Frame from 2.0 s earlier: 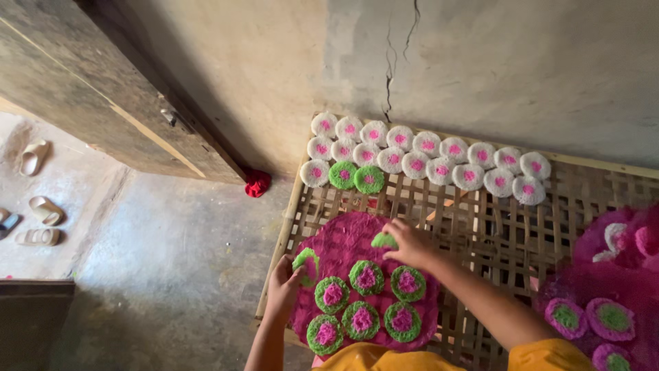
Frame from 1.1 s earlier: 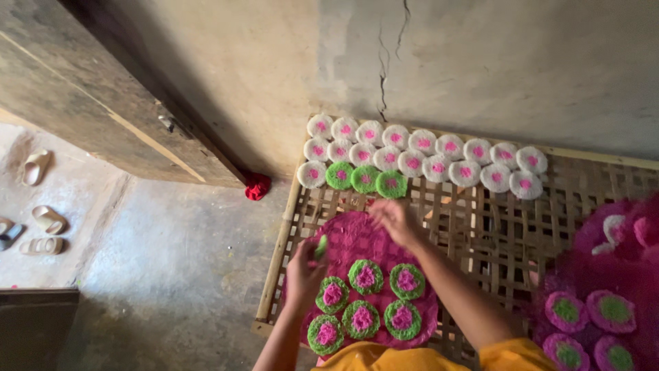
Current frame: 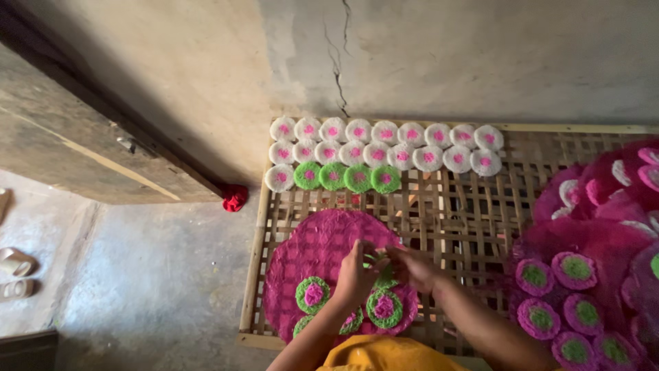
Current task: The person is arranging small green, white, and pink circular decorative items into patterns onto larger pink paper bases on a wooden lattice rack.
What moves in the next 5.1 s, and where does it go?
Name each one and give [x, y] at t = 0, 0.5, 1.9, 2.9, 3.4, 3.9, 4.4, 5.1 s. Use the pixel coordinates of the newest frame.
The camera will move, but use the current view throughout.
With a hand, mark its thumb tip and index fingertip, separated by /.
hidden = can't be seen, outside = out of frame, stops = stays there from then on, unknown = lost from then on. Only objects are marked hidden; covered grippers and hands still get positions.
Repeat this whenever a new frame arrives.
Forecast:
green disc with pink center: [373, 260] [411, 183] [406, 177] stops
green disc with pink center: [386, 274] [387, 272] [433, 177] stops
green disc with pink center: [312, 295] [312, 295] [337, 266] [457, 178] stops
green disc with pink center: [384, 308] [384, 308] [384, 308] [406, 307] [493, 182] [483, 184] stops
green disc with pink center: [303, 327] [303, 327] [303, 327] [303, 327] [303, 327] [317, 328] [307, 326] [298, 217]
round magenta sheet: [340, 276] [340, 276] [340, 276] [340, 276] [340, 276] [340, 276] [340, 276] [317, 267]
left hand: [381, 261]/[370, 247] [380, 273]/[371, 260] [348, 266]/[342, 267] [414, 292]/[411, 289] [338, 276]/[334, 261] [311, 317]/[304, 303] [308, 326]/[289, 318] [257, 294]/[239, 279]
right hand: [390, 245]/[375, 255] [413, 180]/[418, 170] [396, 236]/[387, 250] [423, 279]/[415, 291] [493, 178]/[491, 178] [483, 157]/[498, 149] [422, 188]/[425, 180] [303, 220]/[302, 211]

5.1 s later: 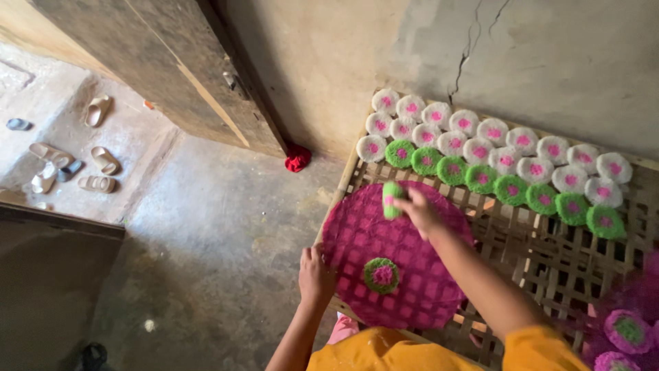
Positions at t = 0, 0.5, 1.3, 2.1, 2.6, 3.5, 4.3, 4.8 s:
green disc with pink center: [392, 200] [363, 169] [369, 169] stops
green disc with pink center: [381, 275] [381, 275] [350, 283] [386, 183] [397, 177] stops
round magenta sheet: [396, 256] [402, 255] [351, 258] [316, 267] [314, 267] outside outside hidden
left hand: [334, 263]/[320, 243] [336, 248]/[327, 236] [297, 270]/[307, 268] [249, 288]/[262, 280] [250, 279]/[262, 267] outside outside outside
right hand: [394, 205]/[393, 195] [369, 175]/[376, 151] [354, 278]/[350, 272] [390, 181]/[396, 169] [390, 181]/[402, 161] outside outside outside

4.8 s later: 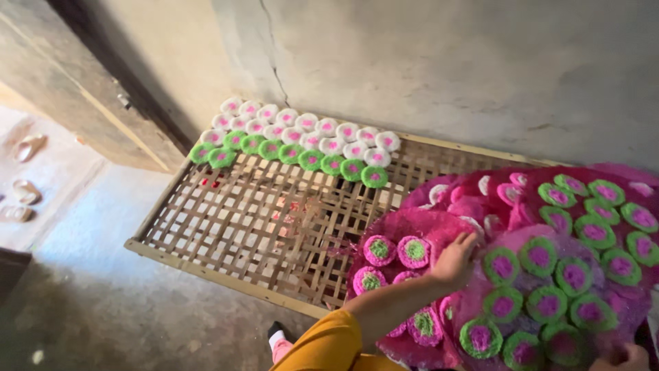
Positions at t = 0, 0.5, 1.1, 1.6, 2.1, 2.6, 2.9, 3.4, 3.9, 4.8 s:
round pink printed sheet: [541, 304] [351, 240] [184, 202] [172, 199] stops
green disc with pink center: [591, 312] [383, 203] [215, 178] [214, 187] [229, 148] [224, 144] stops
green disc with pink center: [574, 275] [357, 193] [192, 163] [191, 165] [191, 165] [191, 165] [197, 168] [239, 145] [243, 149] [243, 149]
green disc with pink center: [539, 257] [324, 192] [157, 159] [149, 152] [149, 152] [149, 152] [149, 152] [149, 152] [153, 149] [257, 149]
green disc with pink center: [480, 337] [315, 282] [151, 237] [152, 242] [152, 242] [151, 239] [136, 231] [125, 224] [129, 222] [128, 185]
green disc with pink center: [547, 305] [347, 225] [184, 190] stops
green disc with pink center: [501, 266] [308, 212] [139, 179] [127, 169] stops
green disc with pink center: [562, 344] [375, 241] [195, 202] [178, 204] stops
green disc with pink center: [502, 306] [310, 242] [143, 198] [138, 194] [133, 191] stops
green disc with pink center: [523, 351] [349, 272] [171, 222] [150, 218] stops
left hand: [473, 255]/[481, 242] [285, 204]/[292, 205] [125, 181]/[123, 175] [185, 171]/[183, 162] [126, 226]/[125, 234] [153, 241]/[157, 239] [139, 232]/[144, 230] [130, 226]/[119, 220] [137, 235]/[122, 227] [138, 195]/[137, 195]
right hand: [616, 339]/[620, 339] [411, 222]/[412, 217] [232, 197]/[238, 189] [221, 185]/[217, 182] [232, 139]/[234, 136] [209, 157]/[206, 149] [203, 178]/[199, 174] [242, 143]/[251, 140] [180, 173]/[179, 167] [268, 153]/[279, 148]

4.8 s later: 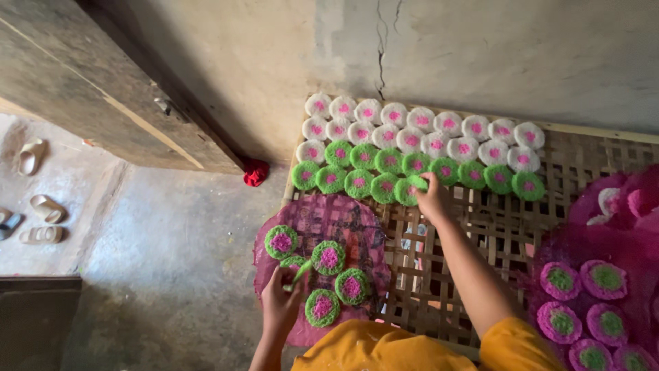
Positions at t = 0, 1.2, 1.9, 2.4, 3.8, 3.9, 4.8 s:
round pink printed sheet: [321, 268] [321, 268] [321, 268] [321, 268] [321, 268] [321, 268] [315, 255]
green disc with pink center: [301, 274] [441, 198] stops
green disc with pink center: [327, 258] [332, 258] [468, 204] [469, 198] stops
green disc with pink center: [281, 242] [281, 242] [281, 242] [355, 235] [497, 205] stops
green disc with pink center: [351, 286] [351, 286] [351, 286] [351, 286] [525, 223] [537, 219] [529, 211]
left hand: [304, 277]/[298, 275] [335, 257]/[329, 247] [274, 242]/[262, 230] [351, 241]/[345, 239] [338, 239]/[335, 232] [315, 243]/[307, 231] [261, 276]/[264, 263]
right hand: [412, 188]/[420, 178] [434, 208]/[451, 188] [467, 201]/[477, 199] [409, 234]/[386, 235] [521, 224]/[521, 217] [538, 215]/[537, 211] [288, 287]/[295, 258]

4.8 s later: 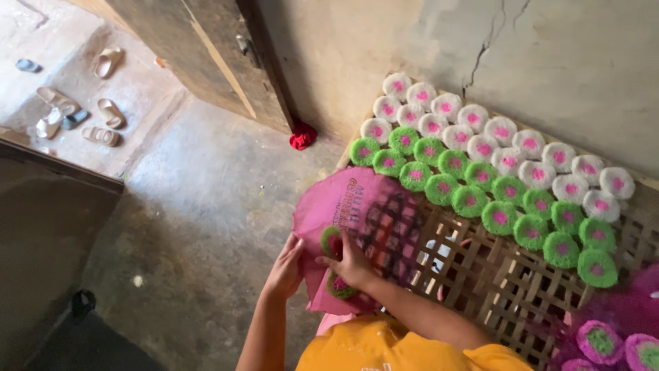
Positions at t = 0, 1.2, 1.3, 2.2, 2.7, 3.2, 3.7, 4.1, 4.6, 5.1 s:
round pink printed sheet: [355, 237] [306, 253] [301, 248] [270, 263] [325, 218] outside outside outside outside hidden
green disc with pink center: [332, 242] [352, 172] [346, 165] stops
green disc with pink center: [341, 283] [341, 283] [318, 272] [373, 183] [368, 173] stops
round translucent pink sheet: hidden hidden hidden hidden hidden hidden outside outside outside [644, 360]
left hand: [300, 241]/[305, 229] [265, 277]/[276, 273] [268, 276]/[280, 270] [225, 278]/[235, 269] [348, 265]/[344, 242] [523, 322]/[544, 294] outside/[633, 354] outside outside [524, 272]/[537, 275]
right hand: [322, 259]/[336, 234] [347, 192]/[350, 186] [317, 252]/[322, 258] [373, 179]/[383, 168] [355, 280]/[375, 217] outside outside outside outside outside

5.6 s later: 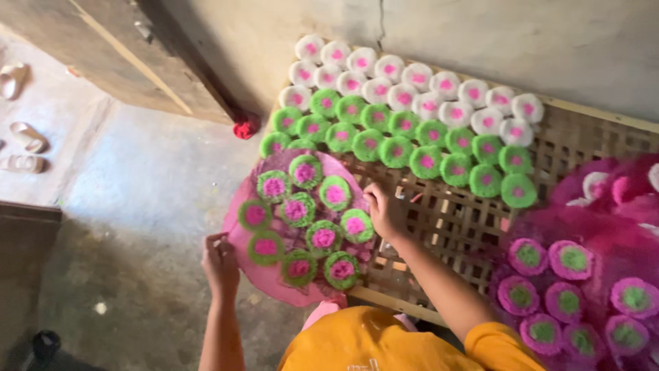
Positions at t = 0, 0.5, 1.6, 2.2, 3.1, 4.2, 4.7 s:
round translucent pink sheet: [301, 227] [291, 226] [285, 226] [281, 229] [273, 235] [291, 211] [291, 211]
green disc with pink center: [335, 193] [321, 188] [315, 163] [315, 163] [315, 163] hidden hidden
green disc with pink center: [305, 171] [297, 171] [283, 175] [301, 193] [358, 180] stops
green disc with pink center: [355, 226] [341, 234] [341, 234] [341, 234] [331, 247] [369, 204] [383, 189]
green disc with pink center: [323, 238] [309, 243] [309, 243] [309, 243] [294, 255] [315, 228] [319, 221]
left hand: [221, 241]/[223, 239] [218, 233]/[222, 232] [217, 225]/[214, 221] [211, 225]/[216, 220] [204, 230]/[213, 225] [301, 225]/[312, 208] [316, 224]/[317, 213]
right hand: [365, 193]/[367, 192] [330, 195]/[326, 186] [289, 191]/[287, 180] [308, 184]/[304, 184] [328, 224]/[332, 222] [369, 204]/[369, 203] [378, 192]/[384, 189]

